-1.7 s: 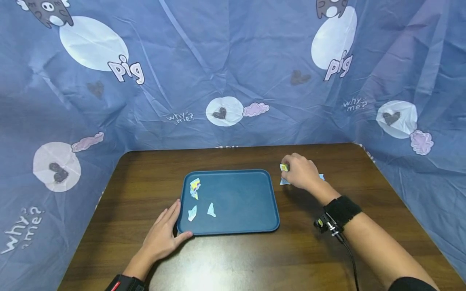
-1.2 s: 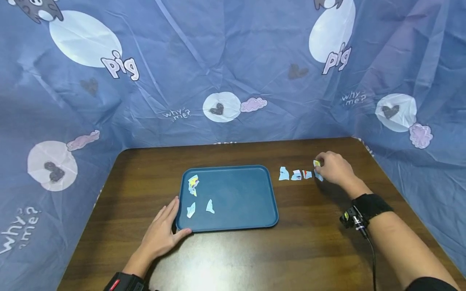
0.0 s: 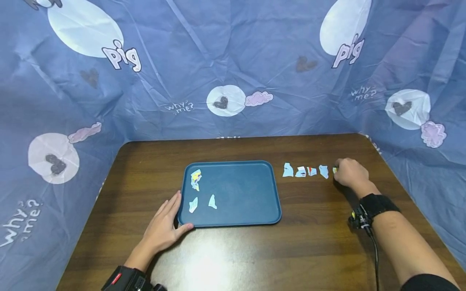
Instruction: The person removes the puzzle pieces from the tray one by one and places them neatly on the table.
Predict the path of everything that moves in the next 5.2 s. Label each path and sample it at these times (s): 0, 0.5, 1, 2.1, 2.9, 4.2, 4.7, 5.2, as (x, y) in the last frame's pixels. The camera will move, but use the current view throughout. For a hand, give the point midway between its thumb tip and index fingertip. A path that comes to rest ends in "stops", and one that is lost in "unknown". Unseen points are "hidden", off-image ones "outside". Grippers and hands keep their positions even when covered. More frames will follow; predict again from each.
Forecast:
large multicolored puzzle piece: (196, 179) (196, 179) (196, 179) (196, 179) (194, 182) (198, 185) (242, 169) (291, 167)
right hand: (330, 168) (311, 159) (261, 162) (197, 181) (190, 180) (196, 180) (236, 166) (284, 162)

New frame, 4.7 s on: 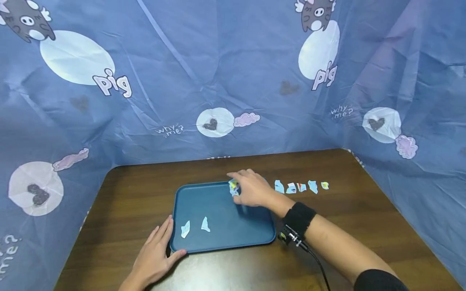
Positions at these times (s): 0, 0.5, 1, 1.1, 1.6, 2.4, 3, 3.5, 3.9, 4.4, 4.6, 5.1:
large multicolored puzzle piece: (234, 187) (282, 182) (325, 175) (330, 177) (337, 184) (334, 182) stops
right hand: (228, 183) (275, 177) (317, 170) (322, 171) (330, 178) (327, 177) (313, 171) (226, 202) (195, 221) (185, 226) (184, 224) (188, 225)

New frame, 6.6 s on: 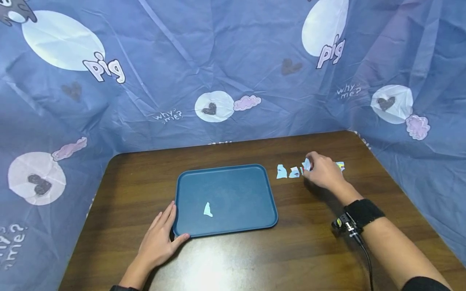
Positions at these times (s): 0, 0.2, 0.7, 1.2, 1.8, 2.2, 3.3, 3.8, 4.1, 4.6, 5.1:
diamond-shaped light blue puzzle piece: (307, 164) (319, 163) (352, 166) (353, 167) hidden hidden hidden (352, 169) stops
right hand: (300, 163) (313, 163) (343, 166) (347, 168) (324, 167) (322, 169) (319, 163) (250, 169) (218, 190) (205, 206) (212, 206)

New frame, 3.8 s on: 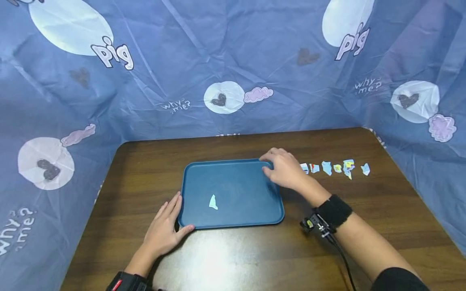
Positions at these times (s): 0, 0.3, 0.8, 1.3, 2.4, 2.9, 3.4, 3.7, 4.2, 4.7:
triangular light blue puzzle piece: (213, 203) (213, 203) (212, 202) (217, 203) (332, 164) (371, 171) (377, 171) (375, 169) stops
right hand: (258, 164) (225, 184) (211, 199) (218, 200) (324, 163) (362, 170) (367, 170) (368, 167) (359, 167) (363, 166)

